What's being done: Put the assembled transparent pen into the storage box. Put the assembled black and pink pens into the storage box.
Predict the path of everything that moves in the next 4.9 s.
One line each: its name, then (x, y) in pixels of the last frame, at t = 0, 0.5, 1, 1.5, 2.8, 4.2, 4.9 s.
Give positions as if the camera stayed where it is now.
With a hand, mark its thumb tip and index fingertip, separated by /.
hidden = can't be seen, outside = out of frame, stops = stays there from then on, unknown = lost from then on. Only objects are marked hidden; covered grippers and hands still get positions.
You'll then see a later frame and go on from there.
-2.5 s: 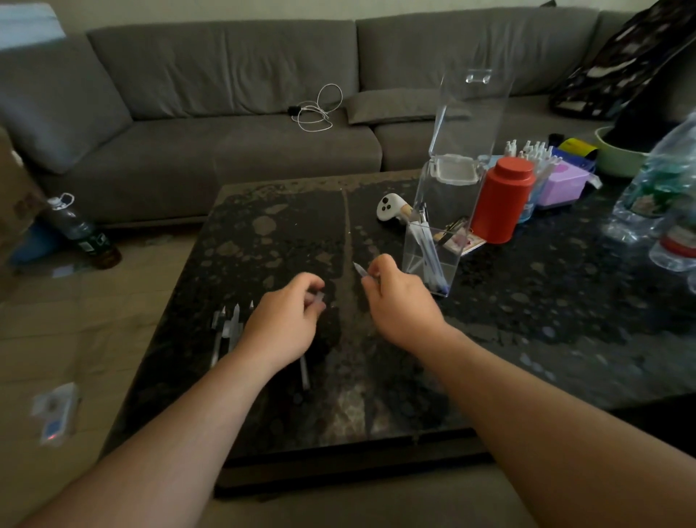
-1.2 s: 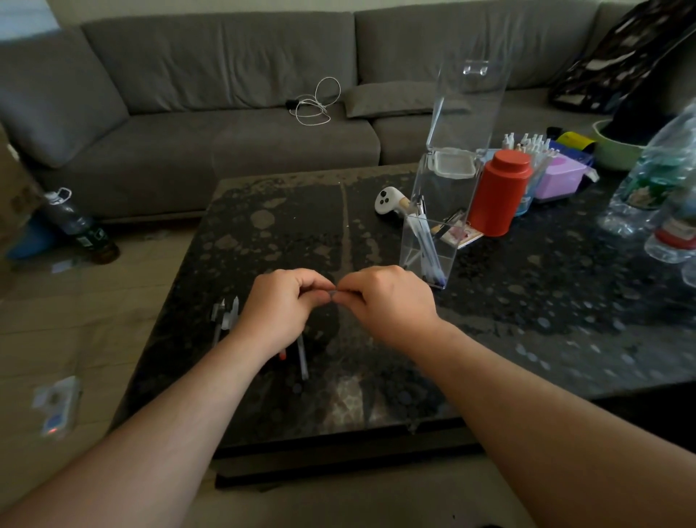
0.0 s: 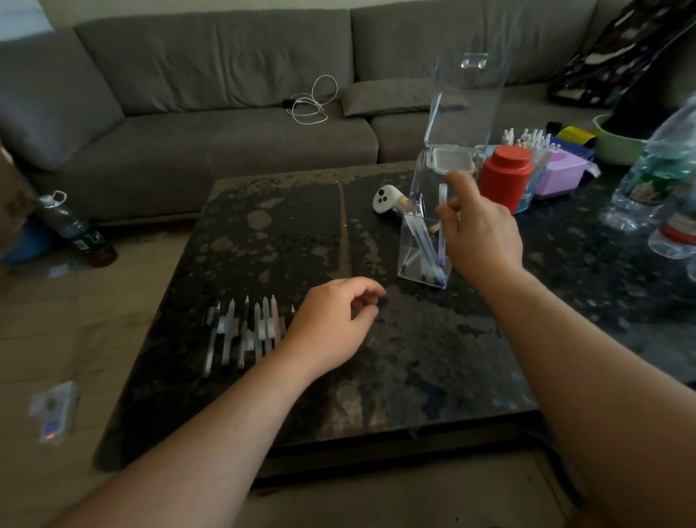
black pen: (293, 312) (294, 330) (296, 347) (298, 326) (348, 283) (344, 262) (433, 210)
dark pen cap: hidden hidden hidden (280, 322) (300, 290) (330, 253) hidden
left hand: (375, 303)/(386, 289) (366, 302)/(379, 288) (293, 326)/(287, 304) (300, 331)/(285, 311) (309, 293)/(309, 285) (332, 287)/(333, 267) (358, 299)/(369, 285)
right hand: (442, 207)/(444, 180) (426, 224)/(429, 176) (293, 352)/(306, 329) (299, 340)/(305, 313) (343, 284)/(339, 277) (337, 261)/(337, 263) (439, 215)/(438, 186)

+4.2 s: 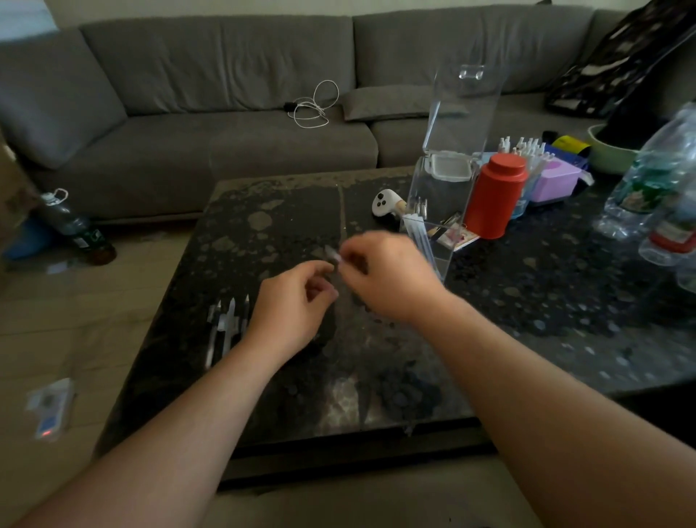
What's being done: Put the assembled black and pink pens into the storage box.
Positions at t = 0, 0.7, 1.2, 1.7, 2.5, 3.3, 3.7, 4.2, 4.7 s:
black pen: (346, 262) (432, 214) hidden hidden hidden hidden hidden hidden hidden
pink pen: (271, 332) (271, 332) (271, 332) (271, 332) (329, 300) (347, 296) (347, 297) (335, 304) (333, 303)
pinkish pen cap: hidden hidden hidden (264, 312) (302, 335) (315, 320) (321, 311) (314, 301) (323, 300)
left hand: (334, 287)/(335, 268) (358, 299)/(369, 286) (343, 301)/(354, 291) (267, 309)/(277, 302) (310, 347)/(304, 314) (325, 327)/(336, 318) (320, 303)/(321, 298) (311, 303)/(307, 298) (313, 303)/(320, 291)
right hand: (339, 261)/(339, 264) (438, 220)/(438, 191) (427, 233)/(424, 202) (296, 341)/(282, 332) (347, 322)/(354, 301) (358, 300)/(358, 301) (354, 292)/(360, 300) (336, 297)/(348, 301) (332, 301)/(337, 298)

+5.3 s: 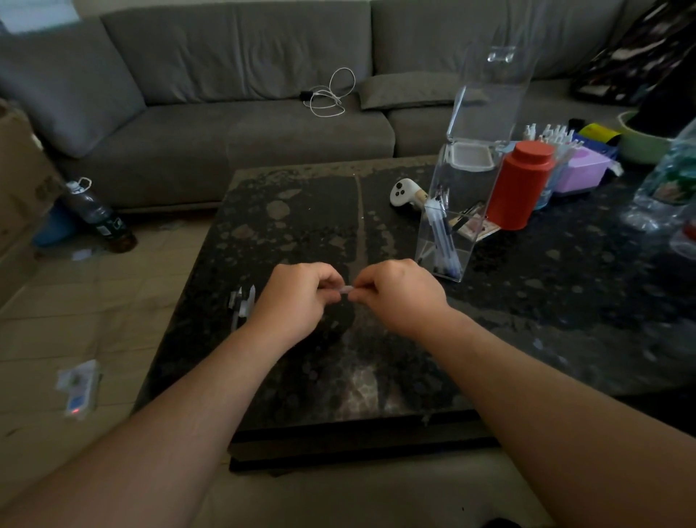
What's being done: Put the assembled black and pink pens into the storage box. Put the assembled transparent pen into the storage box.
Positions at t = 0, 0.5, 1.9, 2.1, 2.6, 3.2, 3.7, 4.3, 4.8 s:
pink pen: (355, 290) (433, 167) hidden hidden (446, 241) stops
transparent pen: (285, 303) (285, 303) (285, 303) (285, 303) (285, 303) (313, 299) (364, 284) (380, 277) (365, 283)
pinkish pen cap: (345, 290) (432, 140) hidden hidden hidden hidden hidden hidden hidden
clear pen cap: hidden hidden hidden hidden (281, 317) (287, 317) (302, 301) (327, 282) (339, 286)
left hand: (338, 291)/(346, 283) (350, 280)/(352, 270) (375, 304)/(382, 298) (361, 293)/(367, 287) (263, 282)/(272, 276) (296, 319)/(284, 301) (302, 295)/(301, 289) (317, 280)/(321, 269) (327, 284)/(333, 276)
right hand: (348, 290)/(351, 289) (428, 159)/(421, 163) (443, 227)/(438, 186) (437, 219)/(443, 166) (323, 321)/(302, 306) (336, 315)/(332, 300) (372, 304)/(367, 289) (375, 277)/(368, 272) (359, 281)/(355, 279)

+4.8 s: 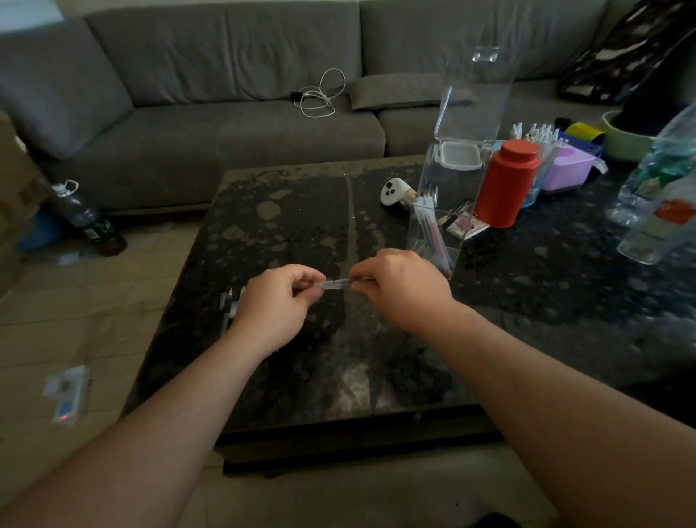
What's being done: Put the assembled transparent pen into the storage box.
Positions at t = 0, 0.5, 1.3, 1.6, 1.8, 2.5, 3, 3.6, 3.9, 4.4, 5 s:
transparent pen: (353, 281) (342, 289) (358, 261) (456, 177) (455, 185) hidden hidden hidden hidden hidden hidden
transparent pen: (253, 314) (253, 314) (253, 314) (253, 314) (253, 314) (253, 314) (252, 315) (251, 316) (282, 297) (321, 301) (341, 280)
clear pen cap: (329, 285) (331, 292) (345, 254) (474, 133) (449, 152) hidden hidden hidden hidden hidden hidden
clear pen cap: (261, 325) (261, 325) (261, 325) (261, 325) (261, 325) (261, 325) (261, 324) (262, 323) (267, 323) (298, 328) (317, 306)
left hand: (318, 283)/(323, 276) (328, 292)/(334, 288) (337, 273)/(339, 260) (345, 274)/(348, 262) (352, 280)/(358, 269) (373, 287)/(381, 277) (319, 283)/(326, 277) (267, 328)/(267, 303) (275, 328)/(275, 306) (310, 343)/(316, 314) (315, 303)/(319, 295)
right hand: (349, 280)/(346, 278) (333, 285)/(344, 286) (353, 260)/(353, 262) (465, 148)/(463, 147) (461, 165)/(458, 160) (460, 224)/(433, 193) (379, 264)/(364, 231) (273, 333)/(269, 320) (286, 329)/(292, 318) (346, 318)/(342, 287) (356, 279)/(354, 276)

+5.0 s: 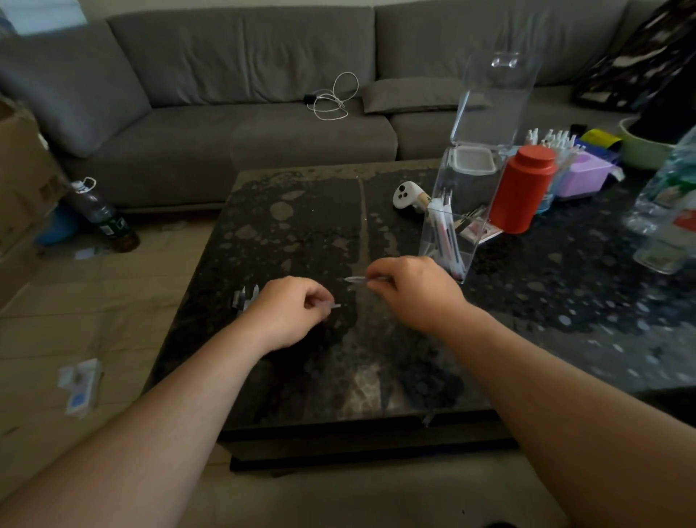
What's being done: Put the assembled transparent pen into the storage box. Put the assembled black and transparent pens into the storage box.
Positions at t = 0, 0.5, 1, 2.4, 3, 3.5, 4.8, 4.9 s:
transparent pen: (364, 280) (363, 279) (356, 274) (398, 193) (463, 195) hidden hidden hidden
black pen: (276, 308) (276, 308) (276, 308) (276, 308) (276, 308) (276, 308) (307, 290) (317, 286)
clear pen cap: (329, 306) (330, 282) (337, 269) (381, 184) hidden hidden hidden hidden
left hand: (328, 303)/(332, 296) (328, 282)/(334, 278) (321, 263)/(329, 259) (349, 254)/(362, 250) (390, 280)/(398, 274) (364, 284)/(376, 278) (278, 318)/(274, 296) (277, 322)/(269, 303)
right hand: (370, 281)/(367, 278) (363, 279)/(361, 278) (353, 270)/(350, 271) (384, 196)/(382, 199) (464, 202)/(460, 177) (413, 216)/(407, 185) (298, 325)/(310, 318) (316, 323)/(319, 312)

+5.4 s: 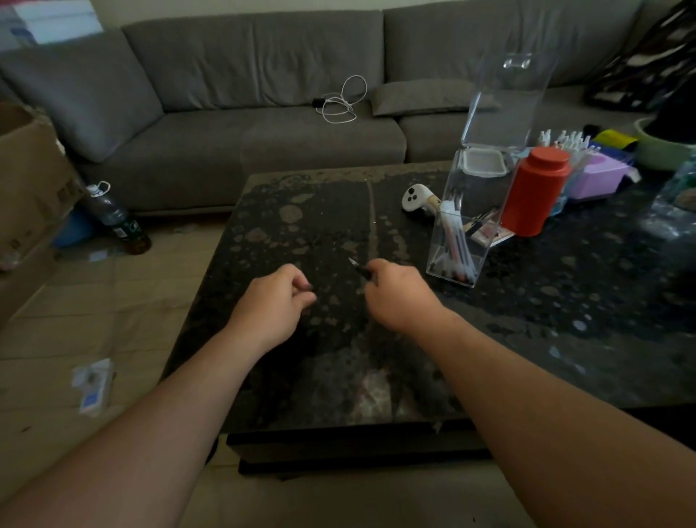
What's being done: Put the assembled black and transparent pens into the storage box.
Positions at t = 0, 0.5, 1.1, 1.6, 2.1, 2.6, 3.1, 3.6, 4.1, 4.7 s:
black pen: (363, 271) (363, 283) (355, 271) (363, 278) (453, 157) (477, 202) (470, 217) (464, 231) stops
transparent pen: (265, 316) (265, 316) (265, 316) (265, 316) (265, 316) (265, 316) (265, 316) (265, 316) (294, 302) (343, 287)
dark pen cap: (309, 287) (328, 283) (336, 266) (349, 272) (445, 140) hidden hidden hidden hidden hidden
clear pen cap: hidden hidden hidden hidden (257, 310) (257, 310) (257, 310) (257, 310) (280, 310) (307, 302)
left hand: (312, 290)/(310, 284) (325, 288)/(322, 274) (325, 258)/(336, 253) (340, 261)/(352, 256) (377, 269)/(386, 259) (408, 299)/(414, 289) (395, 299)/(405, 289) (245, 299)/(253, 290) (282, 310)/(284, 298) (305, 299)/(306, 296)
right hand: (367, 279)/(363, 272) (359, 283)/(357, 276) (350, 270)/(347, 272) (362, 277)/(359, 288) (446, 153)/(442, 142) (477, 206)/(476, 181) (448, 221)/(460, 173) (326, 326)/(313, 306) (273, 335)/(273, 320) (355, 302)/(351, 296)

